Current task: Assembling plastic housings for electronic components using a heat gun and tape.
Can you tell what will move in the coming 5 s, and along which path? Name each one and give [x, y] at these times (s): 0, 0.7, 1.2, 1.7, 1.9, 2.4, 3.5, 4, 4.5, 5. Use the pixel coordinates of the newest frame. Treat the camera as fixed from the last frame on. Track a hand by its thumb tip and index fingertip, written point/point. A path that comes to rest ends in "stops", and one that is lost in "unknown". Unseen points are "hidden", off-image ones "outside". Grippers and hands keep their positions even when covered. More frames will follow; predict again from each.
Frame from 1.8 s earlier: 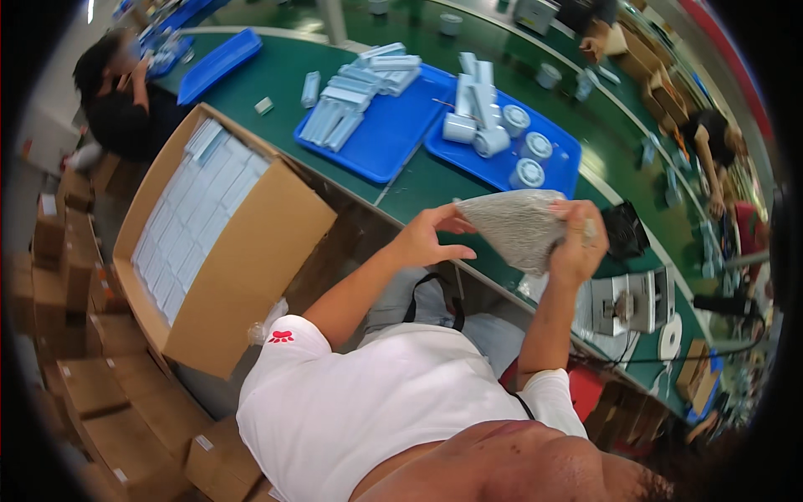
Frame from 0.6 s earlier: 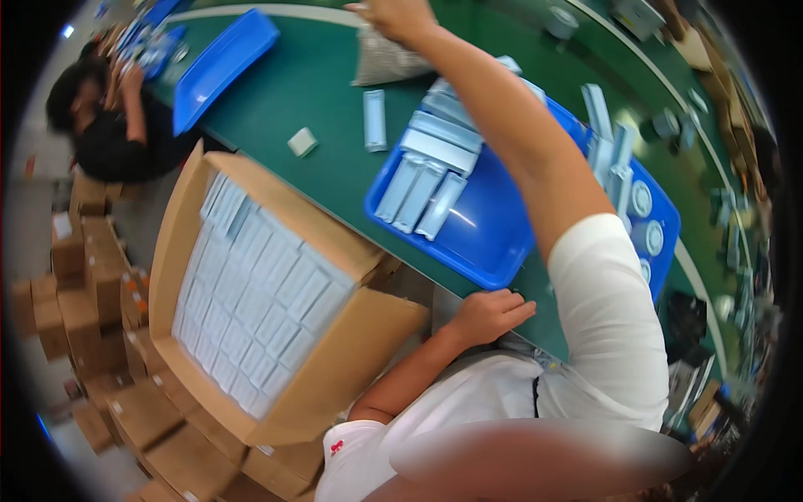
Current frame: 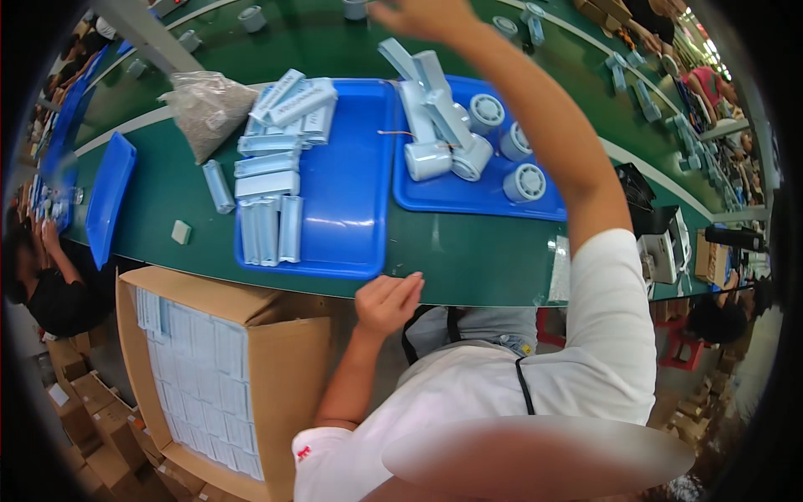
light blue round fan head: [504, 28] [510, 28] [597, 205] [562, 279] [555, 288] [572, 277] [526, 268] [527, 284] [523, 282] [550, 278]
light blue handle housing: [305, 100] hidden hidden hidden hidden hidden hidden [278, 99] [550, 194] [618, 309]
left hand: [417, 279]/[417, 274] [387, 277]/[390, 277] [380, 279]/[370, 276] [433, 255]/[389, 227] [413, 218]/[367, 190] [491, 322]/[497, 315] [534, 265]/[520, 235] [544, 278]/[540, 249] [528, 272]/[528, 260] [550, 266]/[549, 262]
right hand: [377, 6]/outside [493, 28]/[516, 18] [589, 196]/[605, 161] [539, 284]/[561, 252] [529, 294]/[551, 263] [553, 283]/[569, 244] [564, 242]/[556, 236] [313, 105]/[286, 92] [535, 199]/[536, 153] [600, 305]/[625, 285]

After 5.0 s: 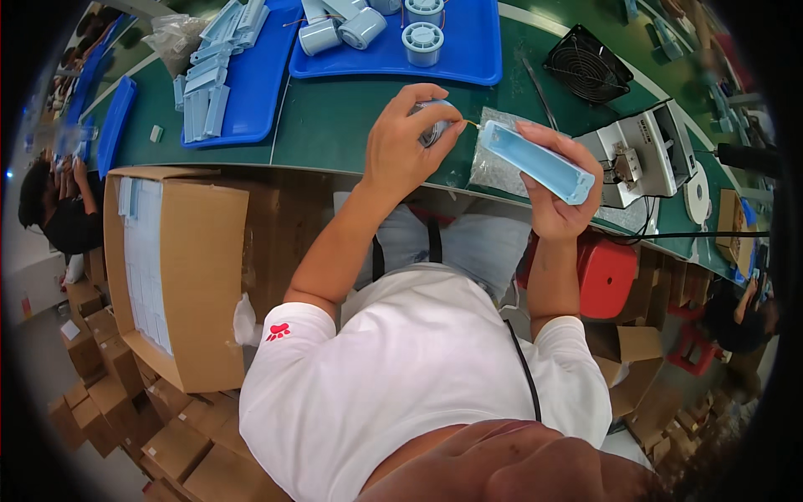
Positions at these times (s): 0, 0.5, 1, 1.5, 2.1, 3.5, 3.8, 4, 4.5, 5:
light blue round fan head: [433, 122] [461, 150] [478, 168] [475, 166] [470, 174] [506, 157] [522, 162] [522, 162] [505, 162] [512, 165]
light blue handle housing: [536, 161] [527, 147] [532, 166] [530, 180] [520, 190] [556, 161] [569, 182] [571, 187] [559, 177] [562, 177]
black electric screwdriver: [750, 158] [750, 158] [750, 158] [750, 158] [750, 158] [744, 235] [715, 166] [703, 155] [707, 191] [708, 228]
left hand: [459, 127]/[454, 120] [477, 177]/[479, 129] [497, 199]/[490, 139] [499, 186]/[487, 129] [498, 192]/[491, 138] [521, 178]/[518, 165] [544, 183]/[539, 168] [536, 193]/[549, 179] [528, 185]/[524, 172] [527, 155]/[532, 153]
right hand: [522, 169]/[554, 134] [515, 161]/[540, 121] [498, 178]/[521, 147] [490, 185]/[516, 165] [479, 191]/[519, 170] unknown

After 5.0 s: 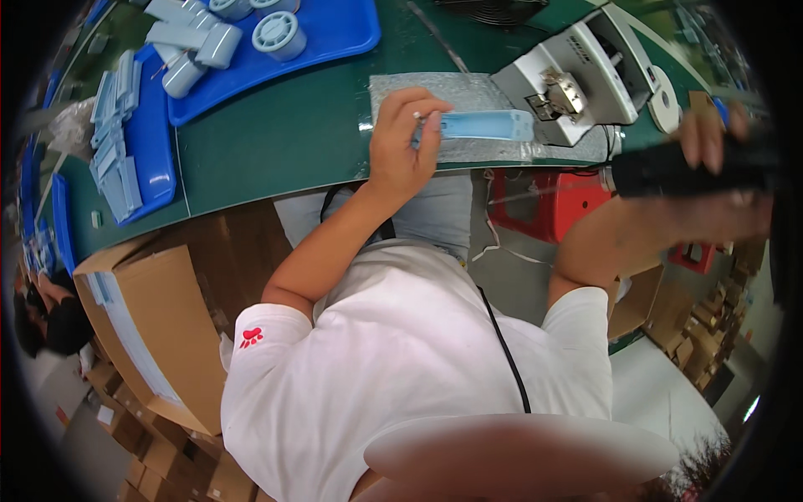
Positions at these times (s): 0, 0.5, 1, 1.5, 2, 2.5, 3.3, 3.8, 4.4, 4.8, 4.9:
light blue handle housing: [484, 125] [487, 126] [491, 127] [474, 105] [474, 107] [486, 116] [489, 123] [490, 121] [480, 123] stops
black electric screwdriver: [688, 169] [605, 85] [569, 75] [661, 185] [675, 69] [640, 69] [546, 79] [574, 86] [676, 75] [701, 109] [697, 92]
left hand: [434, 113]/[440, 108] [437, 114]/[451, 112] [439, 112]/[449, 113] [421, 105]/[440, 104] [421, 105]/[441, 102] [434, 108]/[448, 107] [436, 113]/[452, 112] [441, 114]/[453, 112] [431, 113]/[446, 110] stops

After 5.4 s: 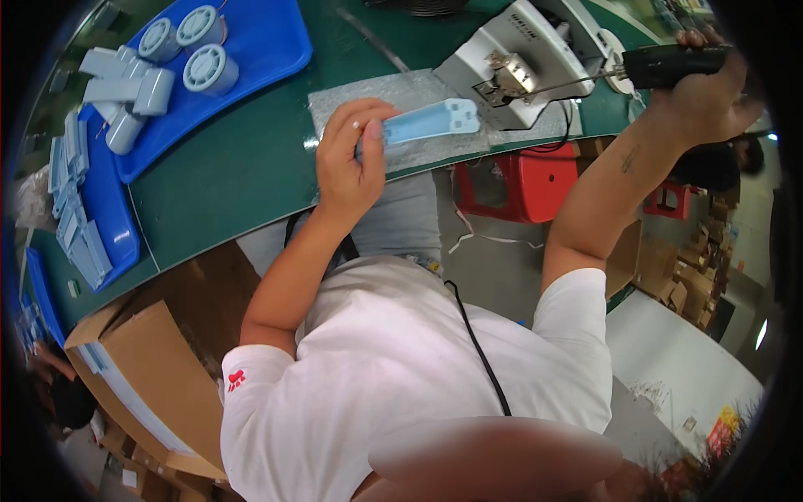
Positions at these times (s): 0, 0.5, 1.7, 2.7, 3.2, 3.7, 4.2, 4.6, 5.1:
light blue handle housing: [429, 122] [392, 112] [408, 100] [426, 113] [423, 113] [422, 106] [413, 109] [411, 112] [421, 116]
black electric screwdriver: [678, 65] [623, 35] [640, 82] [613, 97] [601, 102] [673, 123] [741, 91] [718, 57] hidden
left hand: [376, 123]/[391, 117] [350, 122]/[365, 114] [361, 114]/[373, 109] [374, 120]/[385, 116] stops

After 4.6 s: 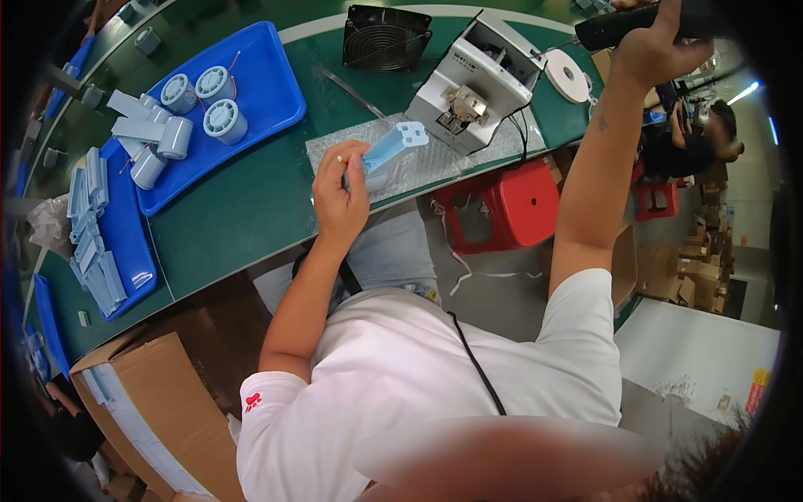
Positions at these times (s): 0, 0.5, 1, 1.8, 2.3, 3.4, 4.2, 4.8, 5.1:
light blue round fan head: [368, 174] [369, 177] [366, 178] hidden hidden hidden outside outside outside
light blue handle housing: [393, 144] [401, 147] [399, 149] [424, 159] [431, 162] [413, 154] outside outside outside
black electric screwdriver: [634, 25] hidden hidden [529, 86] [549, 107] [600, 27] stops
light blue round fan head: hidden hidden hidden hidden hidden hidden [76, 86] [177, 12] [186, 20]
light blue round fan head: hidden hidden hidden hidden hidden hidden [171, 13] outside outside
left hand: [357, 155]/[365, 149] [359, 155]/[368, 151] [358, 156]/[368, 151] [377, 161]/[384, 157] [383, 163]/[386, 157] [363, 161]/[371, 148] [200, 215]/[201, 202] [183, 20]/[174, 1] [195, 28]/[191, 11]

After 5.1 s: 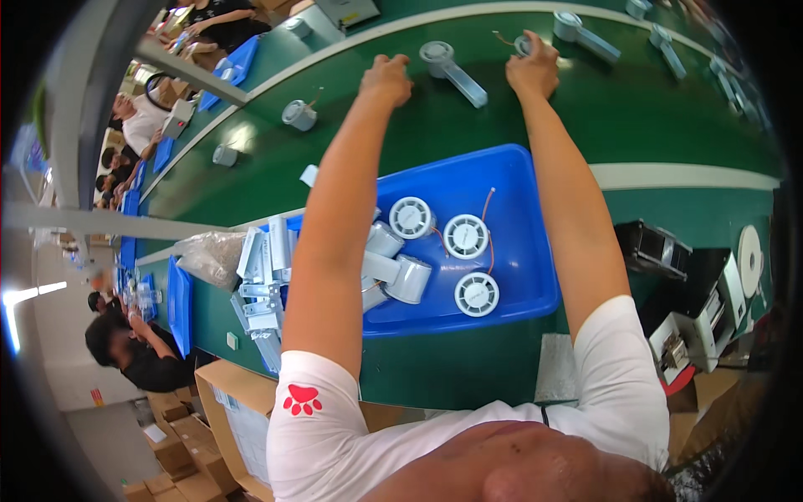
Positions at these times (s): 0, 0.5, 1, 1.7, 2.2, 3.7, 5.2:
light blue round fan head: [416, 98] [454, 151] [469, 193] [469, 193] [469, 193] [469, 193] hidden
light blue round fan head: [524, 48] [498, 107] [519, 187] [513, 185] [511, 172] [535, 286] hidden
light blue round fan head: [299, 115] [299, 115] [299, 115] [369, 100] [489, 376] [536, 295] [536, 295]
light blue fan with handle: [397, 275] [397, 275] [397, 275] [397, 275] [397, 275] [433, 320] [611, 379]
left hand: [413, 87]/[403, 60] [470, 171]/[464, 123] [397, 113]/[380, 85] [374, 107]/[363, 68] [490, 355]/[488, 329] [470, 329]/[423, 309] [594, 363]/[601, 358]
right hand: [514, 56]/[526, 33] [482, 127]/[497, 86] [527, 198]/[530, 165] [522, 189]/[525, 168] [525, 176]/[528, 155] [510, 382]/[515, 354] unknown

